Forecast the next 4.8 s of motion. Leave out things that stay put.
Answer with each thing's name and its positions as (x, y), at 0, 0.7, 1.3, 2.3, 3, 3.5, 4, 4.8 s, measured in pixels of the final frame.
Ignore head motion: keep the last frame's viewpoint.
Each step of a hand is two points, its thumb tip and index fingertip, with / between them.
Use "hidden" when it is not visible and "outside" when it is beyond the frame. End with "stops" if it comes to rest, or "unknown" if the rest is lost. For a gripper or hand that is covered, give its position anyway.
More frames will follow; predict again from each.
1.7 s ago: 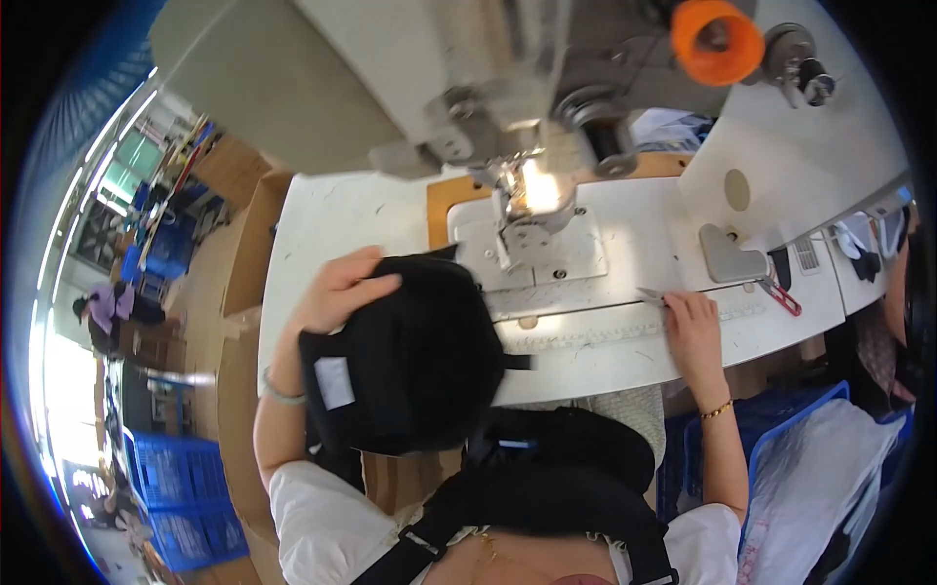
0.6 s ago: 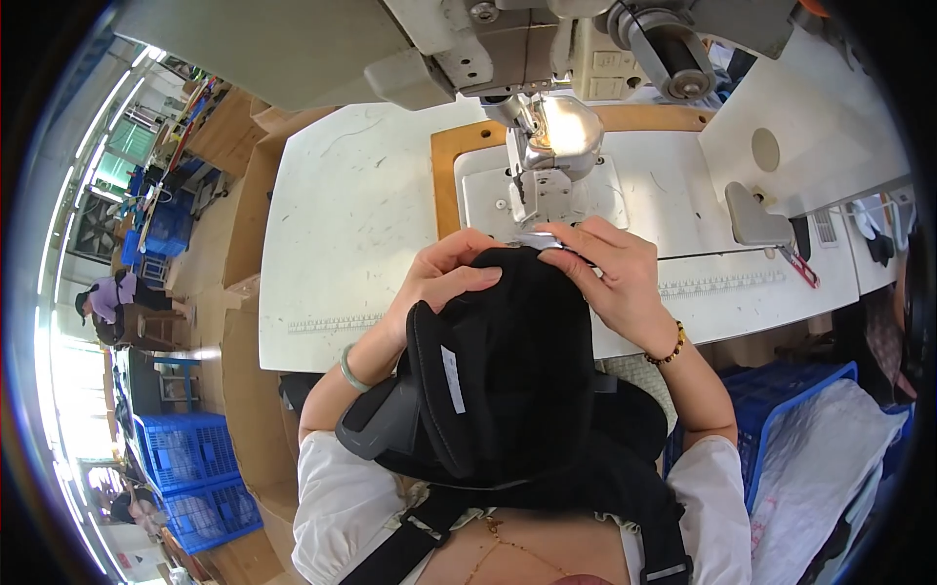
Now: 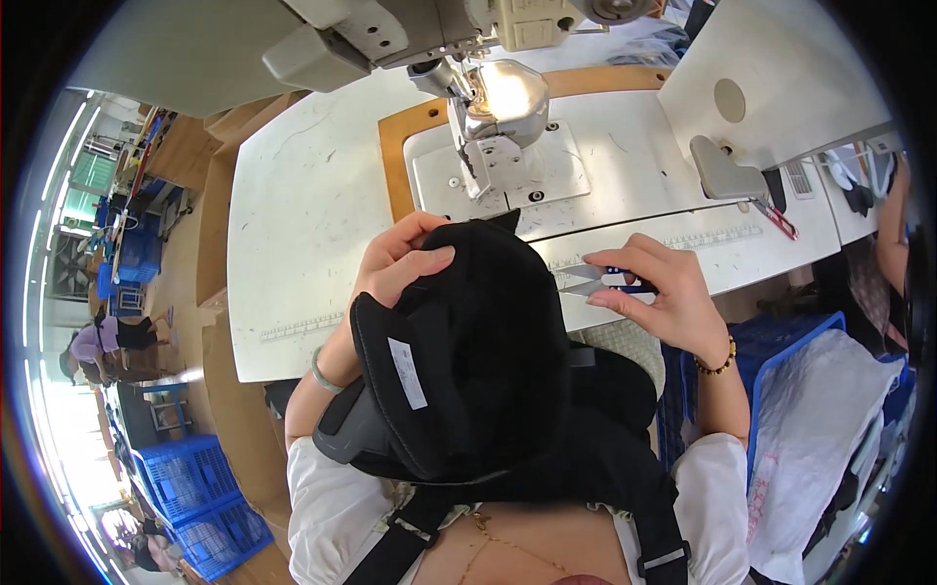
black boot upper with white label: (461, 355) (463, 357) (463, 356) (166, 187) hidden hidden hidden hidden
black boot upper with white label: hidden hidden hidden hidden hidden (297, 309) (195, 423) (325, 233)
blue-handled thread snips: (608, 279) (586, 278) (593, 275) (682, 216) stops
left hand: (446, 251)/(457, 236) (446, 254)/(455, 237) (446, 256)/(455, 239) (165, 264)/(188, 250) (323, 384)/(324, 387) (311, 318)/(314, 327) (195, 451)/(192, 446) (238, 228)/(245, 209)
right hand: (598, 302)/(598, 260) (588, 296)/(597, 272) (588, 293)/(600, 261) (601, 246)/(590, 222) (357, 362)/(312, 347) (354, 362)/(313, 349) (340, 364)/(300, 352) (363, 254)/(360, 155)

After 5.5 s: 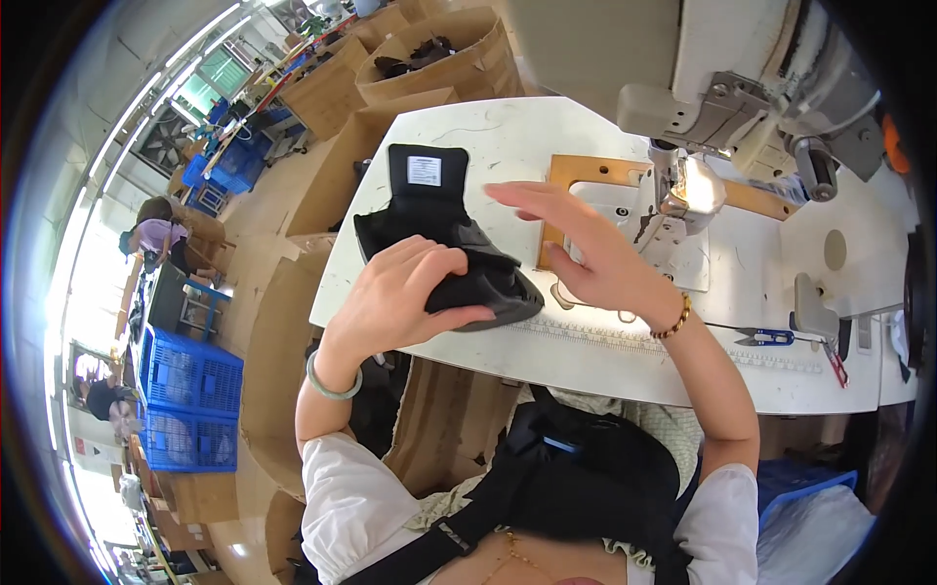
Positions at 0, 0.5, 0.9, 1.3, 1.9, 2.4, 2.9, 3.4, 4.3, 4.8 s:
black boot upper with white label: (447, 252) (590, 406) (633, 415) (633, 407) (470, 229) (529, 152) (533, 195) (574, 157) (611, 193) (618, 180)
left hand: (480, 317)/(458, 267) (521, 365)/(543, 308) (599, 364)/(599, 333) (607, 357)/(614, 326) (382, 187)/(396, 182) (515, 221)/(496, 192) (500, 167)/(492, 99) (544, 83)/(532, 63) (621, 156)/(624, 127) (603, 150)/(613, 132)
right hand: (550, 252)/(497, 197) (627, 337)/(639, 317) (681, 358)/(692, 345) (685, 350)/(695, 336) (674, 318)/(674, 293) (560, 211)/(552, 157) (584, 193)/(580, 151) (732, 161)/(730, 152) (678, 169)/(676, 162) (703, 164)/(711, 151)

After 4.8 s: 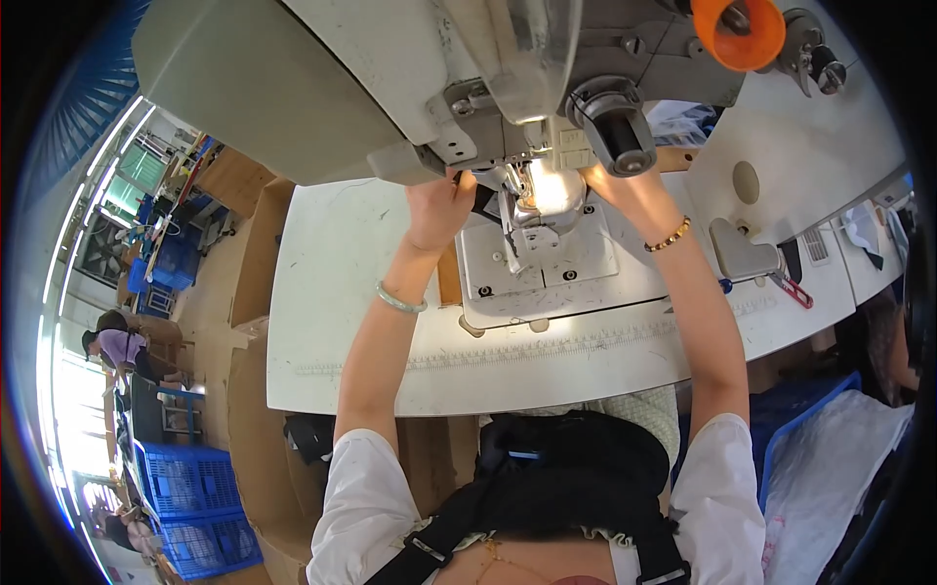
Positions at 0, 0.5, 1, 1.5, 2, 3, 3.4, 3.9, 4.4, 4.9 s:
black boot upper with white label: (486, 199) (491, 190) (544, 208) (550, 208) (545, 219) (552, 230) (553, 233) (555, 231) stops
left hand: (465, 173)/(468, 153) (479, 183)/(476, 183) (484, 206)/(491, 180) (484, 215)/(500, 189) (487, 231)/(501, 207) (492, 238)/(506, 219) (492, 240)/(507, 221) (491, 241)/(506, 220) (492, 244)/(505, 225) (503, 236)/(517, 226)
right hand: (572, 149)/(575, 133) (588, 174)/(573, 160) (595, 192)/(572, 179) (612, 207)/(588, 176) (624, 226)/(578, 190) (629, 235)/(577, 196) (636, 242)/(581, 203) (620, 236)/(590, 217) (621, 228)/(599, 214) (618, 221)/(603, 211)

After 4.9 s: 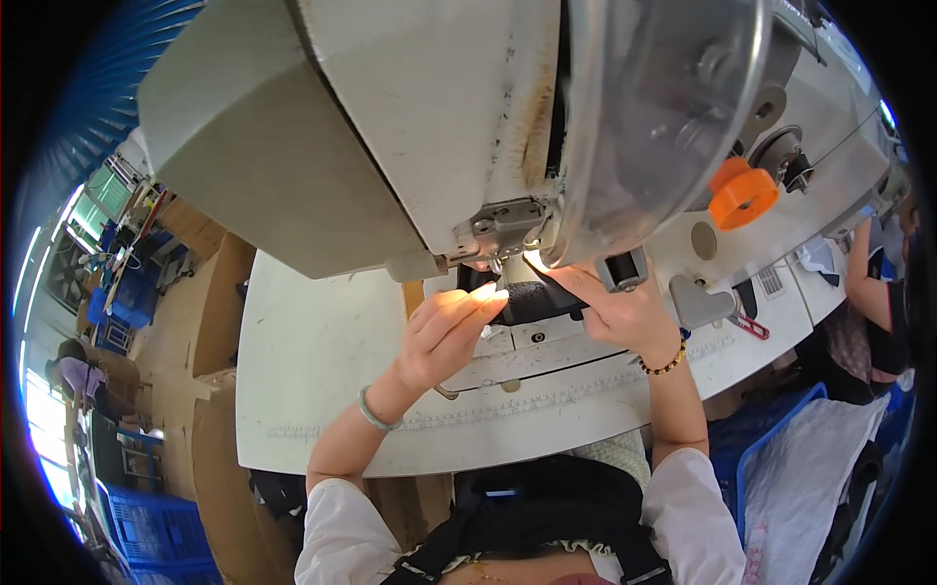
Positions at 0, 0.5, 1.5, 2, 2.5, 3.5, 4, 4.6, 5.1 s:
black boot upper with white label: (530, 297) (530, 295) (528, 294) (529, 293) (526, 286) (519, 281) (518, 276) (519, 266) (524, 263)
left hand: (479, 307)/(495, 299) (482, 307)/(495, 297) (480, 305)/(497, 295) (479, 302)/(497, 293) (474, 302)/(492, 292) (470, 299)/(491, 285) (463, 289)/(488, 282) (463, 272)/(468, 271) (466, 270)/(470, 267)
right hand: (588, 290)/(575, 282) (586, 287)/(567, 277) (588, 286)/(577, 279) (587, 287)/(576, 280) (581, 273)/(566, 268) (577, 272)/(564, 263) (574, 264)/(570, 265) (563, 267)/(566, 265) (565, 277)/(564, 264)

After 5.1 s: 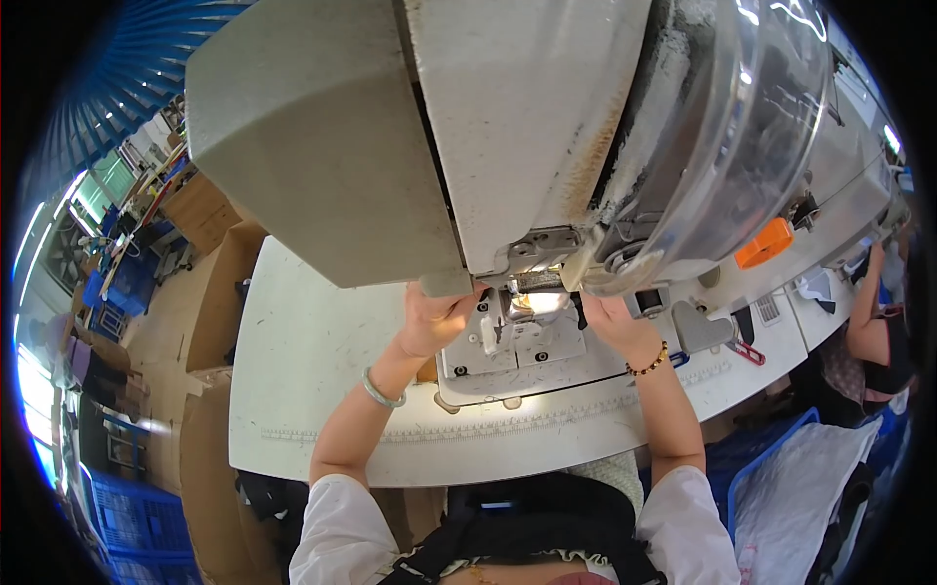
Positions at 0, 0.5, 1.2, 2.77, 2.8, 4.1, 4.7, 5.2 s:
black boot upper with white label: (533, 282) (531, 283) (532, 280) (567, 273) (567, 274) (527, 311) (528, 318) (533, 319)
left hand: (476, 286)/(480, 283) (469, 286)/(479, 280) (469, 284)/(482, 277) (469, 222)/(475, 209) (468, 223)/(473, 210) (465, 311)/(491, 286) (473, 318)/(500, 292) (473, 317)/(500, 300)
right hand: (572, 298)/(572, 286) (578, 286)/(571, 279) (579, 284)/(584, 279) (598, 244)/(579, 233) (597, 245)/(579, 234) (583, 294)/(576, 292) (587, 305)/(584, 302) (598, 298)/(576, 292)

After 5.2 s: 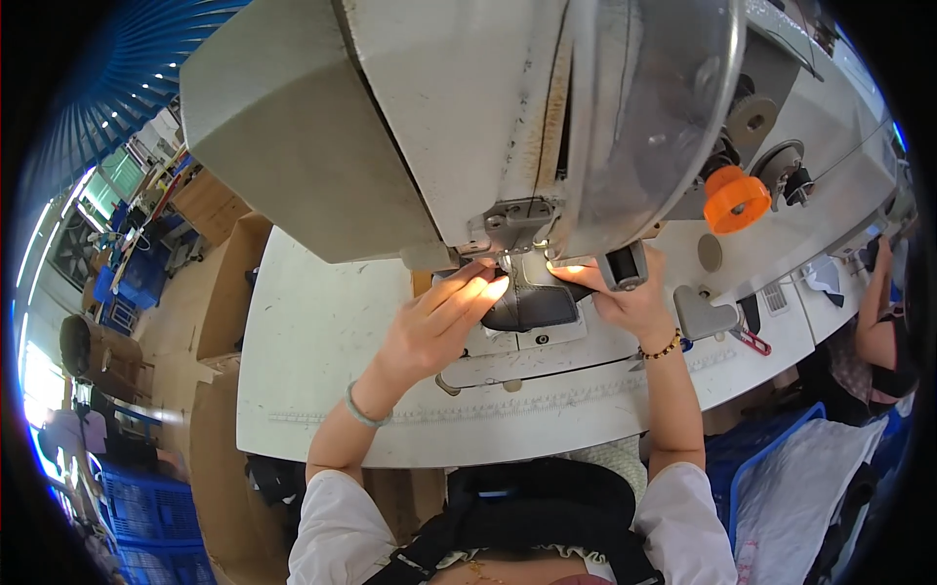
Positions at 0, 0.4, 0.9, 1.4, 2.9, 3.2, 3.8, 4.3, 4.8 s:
black boot upper with white label: (530, 300) (535, 304) (534, 304) (532, 302) (531, 301) (533, 298) (529, 289) (528, 284) (520, 283)
left hand: (471, 298)/(496, 280) (477, 302)/(497, 284) (476, 300)/(497, 282) (472, 299)/(496, 283) (467, 303)/(517, 293) (474, 303)/(513, 295) (490, 296)/(503, 290) (484, 291)/(498, 290) (483, 290)/(490, 286)
right hand: (596, 280)/(573, 274) (595, 283)/(585, 280) (594, 281)/(583, 275) (590, 282)/(573, 274) (574, 288)/(561, 285) (577, 282)/(564, 280) (575, 273)/(564, 271) stops

